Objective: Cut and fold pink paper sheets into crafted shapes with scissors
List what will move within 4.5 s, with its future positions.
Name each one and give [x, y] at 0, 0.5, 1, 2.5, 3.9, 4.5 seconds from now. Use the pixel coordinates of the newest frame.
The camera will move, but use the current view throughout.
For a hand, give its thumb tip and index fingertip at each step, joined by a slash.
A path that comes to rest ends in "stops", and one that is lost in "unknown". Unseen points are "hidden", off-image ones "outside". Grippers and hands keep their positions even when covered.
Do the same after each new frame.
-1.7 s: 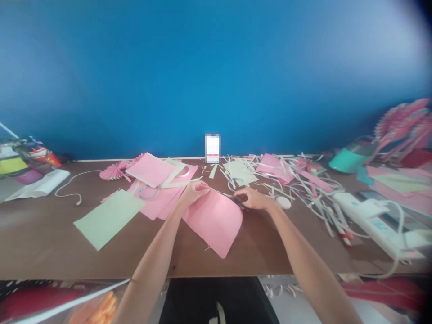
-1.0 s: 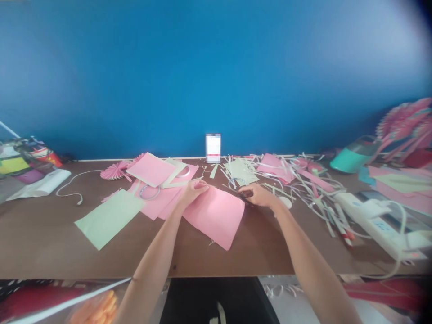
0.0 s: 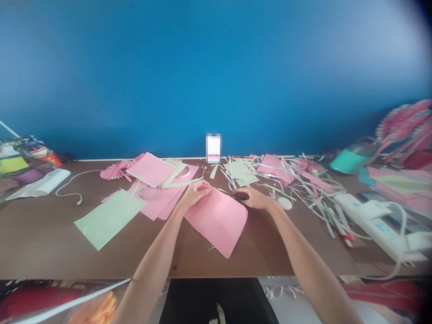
pink paper sheet: [218, 220] [220, 221] [220, 221] [220, 227] stops
left hand: [211, 189]/[210, 189] [212, 189]/[211, 189] [213, 189]/[212, 190] [214, 194]/[211, 196] [214, 193]/[210, 198] [214, 194]/[213, 195]

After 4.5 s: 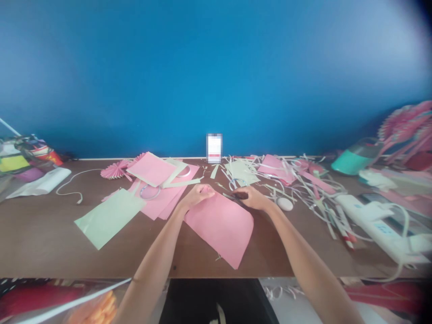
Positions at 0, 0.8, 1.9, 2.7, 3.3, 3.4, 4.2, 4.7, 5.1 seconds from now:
black-handled scissors: [238, 196] [241, 199] [240, 198] [238, 186] [228, 192] [229, 191] [234, 187] [237, 186] [239, 185]
left hand: [214, 194]/[214, 195] [214, 194]/[213, 194] [214, 193]/[212, 194] [216, 194]/[216, 180] [215, 185]/[214, 189] [215, 185]/[214, 191] [201, 181]/[202, 180] [204, 184]/[207, 181] [213, 188]/[212, 188]
right hand: [239, 201]/[230, 195] [245, 205]/[233, 201] [245, 204]/[232, 200] [242, 191]/[236, 184] [233, 196]/[227, 187] [234, 195]/[227, 185] [238, 193]/[233, 182] [240, 191]/[237, 180] [242, 189]/[240, 179]

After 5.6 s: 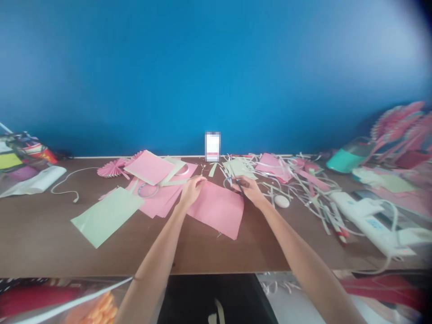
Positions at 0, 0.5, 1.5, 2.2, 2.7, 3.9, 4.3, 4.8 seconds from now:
pink paper sheet: [217, 208] [215, 203] [210, 207] [211, 212] [211, 213] stops
black-handled scissors: [240, 183] [239, 186] [236, 187] [238, 191] [239, 195] stops
left hand: [205, 181]/[209, 183] [198, 175]/[202, 176] [217, 188]/[216, 187] [216, 192]/[213, 193] stops
right hand: [234, 187]/[233, 180] [234, 192]/[234, 184] [233, 192]/[232, 184] [237, 197]/[231, 189] [246, 200]/[234, 196] stops

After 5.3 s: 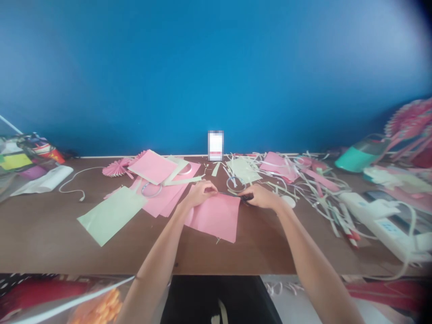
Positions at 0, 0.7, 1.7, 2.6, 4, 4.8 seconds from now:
pink paper sheet: [214, 216] [214, 217] [214, 217] [211, 214] [203, 215] [203, 216]
black-handled scissors: [242, 197] [242, 197] [241, 196] [238, 189] [241, 196] [241, 198]
right hand: [250, 202]/[237, 199] [250, 201]/[236, 197] [247, 200]/[235, 196] [235, 195]/[231, 188] [253, 200]/[239, 196] [253, 200]/[239, 198]

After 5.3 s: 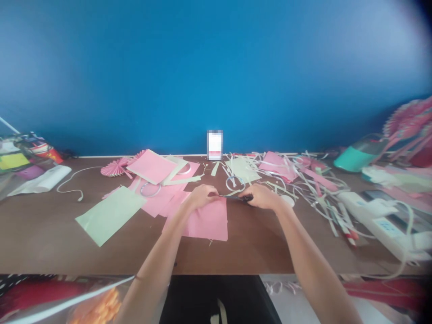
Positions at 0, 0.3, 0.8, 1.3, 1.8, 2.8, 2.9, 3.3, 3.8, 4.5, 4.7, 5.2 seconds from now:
pink paper sheet: [201, 217] [201, 217] [202, 217] [203, 215] [204, 218] [207, 214] [208, 214] [218, 179] [229, 174] [236, 172] [232, 175] [233, 178]
black-handled scissors: [240, 198] [239, 198] [238, 198] [237, 197] [234, 198] [233, 190] [232, 191] [248, 179] [258, 174] [264, 174] stops
left hand: [221, 197]/[218, 198] [222, 198]/[219, 199] [221, 197]/[218, 198] [221, 196]/[217, 197] [222, 197]/[219, 199] [220, 191]/[220, 193] [220, 191]/[221, 193] [224, 190]/[227, 186] [218, 183]/[218, 192] [205, 184]/[207, 174] [217, 187]/[220, 174] [217, 186]/[221, 185]
right hand: [252, 201]/[238, 198] [251, 201]/[237, 198] [249, 202]/[236, 199] [246, 201]/[234, 198] [243, 202]/[231, 200] [227, 195]/[228, 187] [226, 196]/[227, 190] [243, 180]/[244, 176] [251, 175]/[254, 174] stops

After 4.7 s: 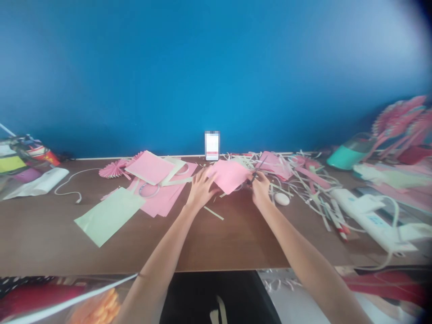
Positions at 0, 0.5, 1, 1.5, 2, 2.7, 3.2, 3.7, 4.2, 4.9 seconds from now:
pink paper sheet: [229, 175] [230, 178] [227, 171] [226, 177] [221, 176] [242, 169] [236, 167] [229, 172] [221, 182] [219, 184]
black-handled scissors: [257, 173] [258, 174] [255, 173] [256, 173] [248, 176] [266, 174] [261, 173] [253, 174] [248, 176] [246, 175]
pale green paper sheet: hidden hidden hidden hidden [240, 165] hidden hidden [240, 188] [241, 170] [238, 173]
left hand: [215, 186]/[217, 174] [215, 186]/[219, 185] [219, 193]/[230, 176] [203, 181]/[208, 171] [214, 183]/[215, 182] [230, 201]/[226, 202] [209, 187]/[204, 192] [197, 175]/[195, 167] [211, 178]/[210, 173] [213, 182]/[215, 181]
right hand: [248, 174]/[251, 173] [250, 174]/[253, 173] [247, 174]/[252, 173] [250, 171]/[251, 171] [243, 175]/[242, 172] [258, 174]/[262, 172] [252, 173]/[256, 172] [245, 175]/[249, 173] [239, 178]/[243, 173] [240, 176]/[241, 172]

